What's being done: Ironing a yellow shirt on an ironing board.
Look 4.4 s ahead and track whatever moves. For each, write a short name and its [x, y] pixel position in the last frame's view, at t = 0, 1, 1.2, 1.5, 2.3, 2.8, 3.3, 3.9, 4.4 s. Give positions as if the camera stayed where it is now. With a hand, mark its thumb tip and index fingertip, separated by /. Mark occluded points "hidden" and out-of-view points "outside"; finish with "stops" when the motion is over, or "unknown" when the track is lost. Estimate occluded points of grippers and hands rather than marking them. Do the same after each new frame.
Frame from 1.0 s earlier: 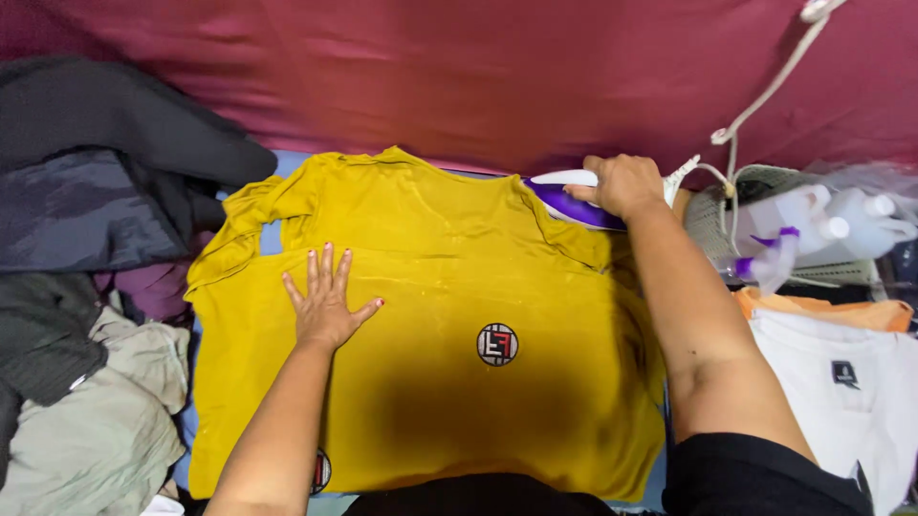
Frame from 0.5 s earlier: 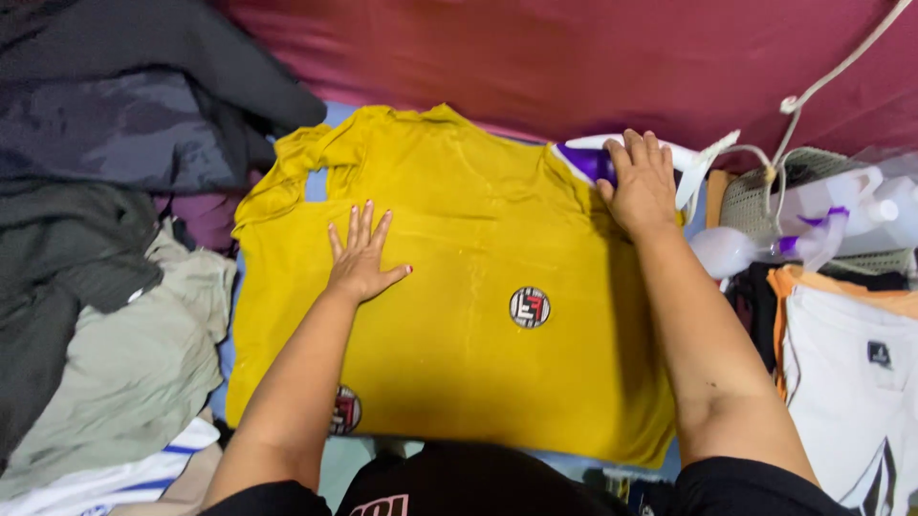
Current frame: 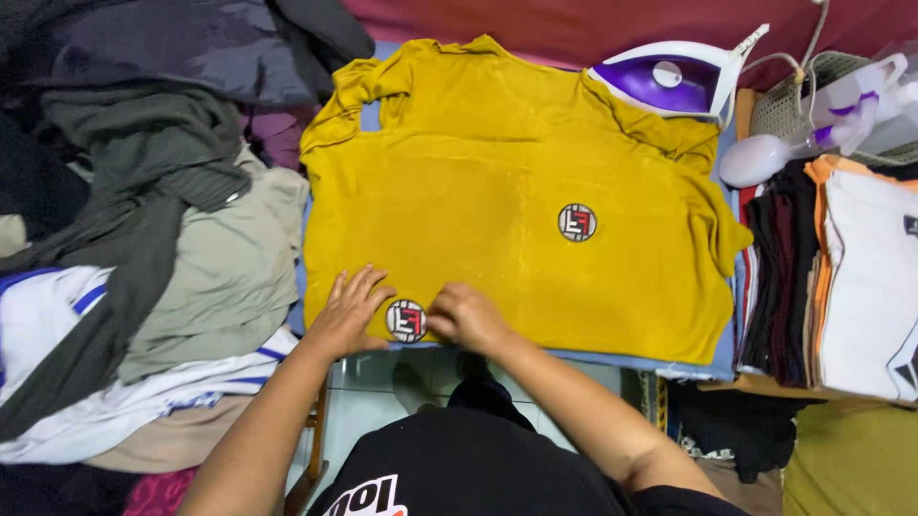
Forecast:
yellow shirt: [516, 208] [532, 184] [527, 183] [528, 170] [535, 187] [530, 182] [545, 188] [547, 226] [570, 245]
left hand: [384, 345]/[392, 289] [449, 222]/[450, 210] [454, 192]/[456, 182] [446, 181]/[450, 174] [445, 125]/[451, 126] [438, 149]/[462, 131] [458, 153]/[467, 152] [467, 172]/[478, 175] [526, 215]/[525, 215]
right hand: [430, 323]/[434, 314] [464, 271]/[451, 253] [479, 252]/[465, 236] [493, 206]/[480, 196] [521, 227]/[503, 227] [528, 219]/[522, 225] [535, 227]/[525, 214] [432, 268]/[433, 255] [628, 231]/[605, 222]

